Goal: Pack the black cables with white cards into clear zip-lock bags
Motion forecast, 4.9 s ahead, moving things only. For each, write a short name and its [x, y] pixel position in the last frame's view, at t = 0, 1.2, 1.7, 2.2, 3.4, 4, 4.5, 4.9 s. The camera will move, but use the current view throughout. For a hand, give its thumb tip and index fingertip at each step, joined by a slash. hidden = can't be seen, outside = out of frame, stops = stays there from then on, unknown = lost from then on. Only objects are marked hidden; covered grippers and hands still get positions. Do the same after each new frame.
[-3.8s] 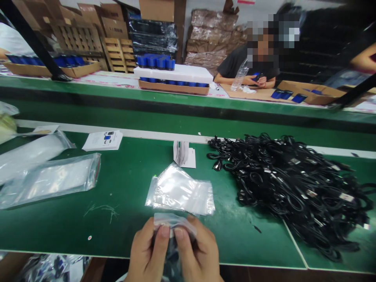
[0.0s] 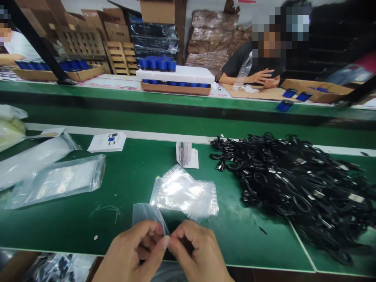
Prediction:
clear zip-lock bag: [148, 221] [144, 222] [146, 228] [146, 222] [147, 188] [133, 181] [140, 194] [149, 201]
white printed card: hidden hidden hidden hidden [161, 243] [149, 245] [157, 254] [168, 229]
right hand: [171, 237]/[171, 249] [174, 245]/[167, 256] [176, 235]/[173, 249] [164, 238]/[172, 245] [174, 244]/[171, 254] [149, 268]/[168, 214] [172, 252]/[159, 233] [177, 235]/[167, 233]

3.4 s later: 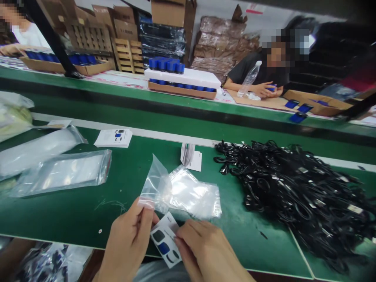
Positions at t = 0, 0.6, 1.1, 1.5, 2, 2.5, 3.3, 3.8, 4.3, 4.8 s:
clear zip-lock bag: [155, 185] [142, 177] [148, 191] [157, 198] [167, 203] [156, 216] [159, 213] [160, 214] [164, 215] [172, 224]
white printed card: [167, 240] [157, 240] [166, 249] [174, 227] [173, 215] [153, 214] [154, 210] [155, 209] [158, 208] [167, 217]
coiled black cable: hidden hidden hidden hidden hidden hidden [192, 221] [179, 239] [179, 233] [174, 224]
left hand: [151, 203]/[153, 217] [138, 198]/[139, 214] [143, 206]/[143, 222] [160, 216]/[159, 237] [166, 229]/[167, 237] unknown
right hand: [180, 242]/[177, 251] [158, 262]/[175, 212] [180, 248]/[169, 229] [184, 234]/[173, 231] [185, 236]/[176, 234] [180, 228]/[174, 229] [203, 210]/[197, 225] [186, 234]/[175, 238] [187, 256]/[170, 237] [181, 241]/[186, 233]

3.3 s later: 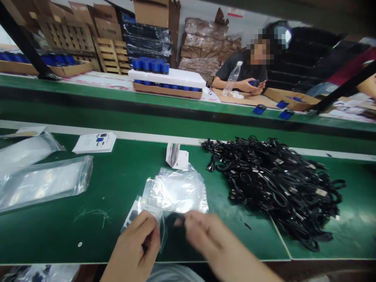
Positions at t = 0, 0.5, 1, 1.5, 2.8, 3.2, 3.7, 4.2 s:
clear zip-lock bag: [144, 218] [145, 219] [149, 219] [157, 227] [166, 253] [167, 254] [166, 251] [171, 259]
white printed card: [138, 215] [139, 214] [142, 212] [151, 220] [167, 259] [165, 267] [168, 269] [171, 271]
coiled black cable: [176, 222] [165, 241] [163, 236] [158, 226] [158, 255] [163, 257] [165, 262] [166, 267]
left hand: [156, 229]/[155, 245] [154, 238]/[158, 241] [154, 244]/[159, 253] [160, 257]/[168, 266] [157, 232]/[153, 248] [156, 227]/[158, 232] [162, 237]/[163, 250] [168, 230]/[159, 254]
right hand: [186, 209]/[181, 225] [172, 235]/[161, 240] [171, 258]/[154, 241] [167, 243]/[171, 234] [180, 229]/[184, 245] [169, 230]/[173, 244] [167, 242]/[171, 265] [174, 232]/[180, 251]

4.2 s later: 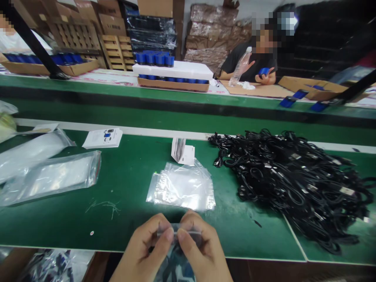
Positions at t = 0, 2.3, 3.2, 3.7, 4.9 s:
clear zip-lock bag: [187, 186] [186, 195] [165, 215] [154, 213] [155, 200]
left hand: [174, 225]/[165, 247] [170, 247]/[178, 233] [175, 222]/[178, 230] [173, 223]/[168, 242] [154, 214]/[151, 231]
right hand: [179, 226]/[186, 246] [203, 192]/[201, 203] [172, 231]/[172, 244] [183, 226]/[174, 229] [188, 150]/[187, 154]

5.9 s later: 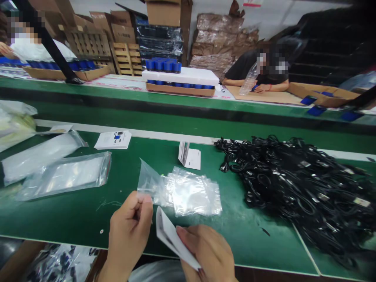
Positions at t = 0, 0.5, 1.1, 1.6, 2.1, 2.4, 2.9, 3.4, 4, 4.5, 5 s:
clear zip-lock bag: [150, 184] [156, 189] [158, 198] [153, 214] [157, 229] [156, 210] [158, 205] [158, 204] [160, 206] [168, 216] [182, 239]
white printed card: [175, 239] [173, 223] [173, 214] [163, 218] [149, 226] [152, 208] [154, 204] [155, 202] [158, 204] [163, 211] [177, 236]
coiled black cable: hidden hidden hidden hidden hidden hidden hidden [184, 225] [177, 220] [172, 218] [179, 235]
left hand: [147, 200]/[150, 211] [161, 212]/[161, 232] [168, 220]/[169, 230] [160, 229]/[167, 239] [165, 250]/[175, 262] [168, 226]/[173, 238] [171, 217]/[171, 232] [167, 219]/[173, 219] [168, 230]/[173, 234] [171, 236]/[180, 243] [192, 254]/[185, 223]
right hand: [187, 239]/[176, 234] [186, 233]/[174, 233] [187, 221]/[179, 236] [178, 228]/[173, 227] [169, 231]/[172, 241] [178, 236]/[172, 226] [221, 162]/[228, 164] [192, 235]/[178, 226] [188, 230]/[178, 220] [186, 236]/[176, 237] [192, 240]/[186, 250]

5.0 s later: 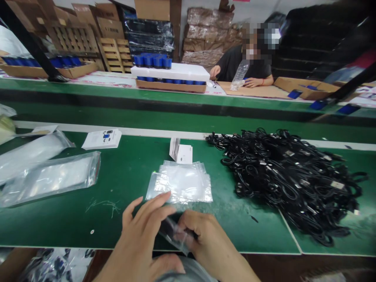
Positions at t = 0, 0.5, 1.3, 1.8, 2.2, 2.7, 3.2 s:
clear zip-lock bag: [173, 233] [166, 232] [173, 230] [173, 229] [173, 232] [173, 236] [182, 234]
white printed card: [168, 230] [163, 239] [172, 237] [172, 235] [172, 237] [177, 240] [181, 244]
coiled black cable: [170, 230] [161, 231] [169, 236] [171, 234] [171, 236] [175, 238] [181, 241]
left hand: [183, 246]/[175, 217] [170, 214]/[166, 230] [162, 209]/[164, 216] [159, 212]/[160, 220] [165, 214]/[164, 225] [170, 226]/[173, 229] [176, 220]/[177, 231]
right hand: [183, 233]/[178, 243] [176, 224]/[186, 234] [185, 210]/[188, 221] [187, 210]/[186, 220] [187, 209]/[188, 222] [174, 232]/[168, 237] [187, 219]/[184, 230]

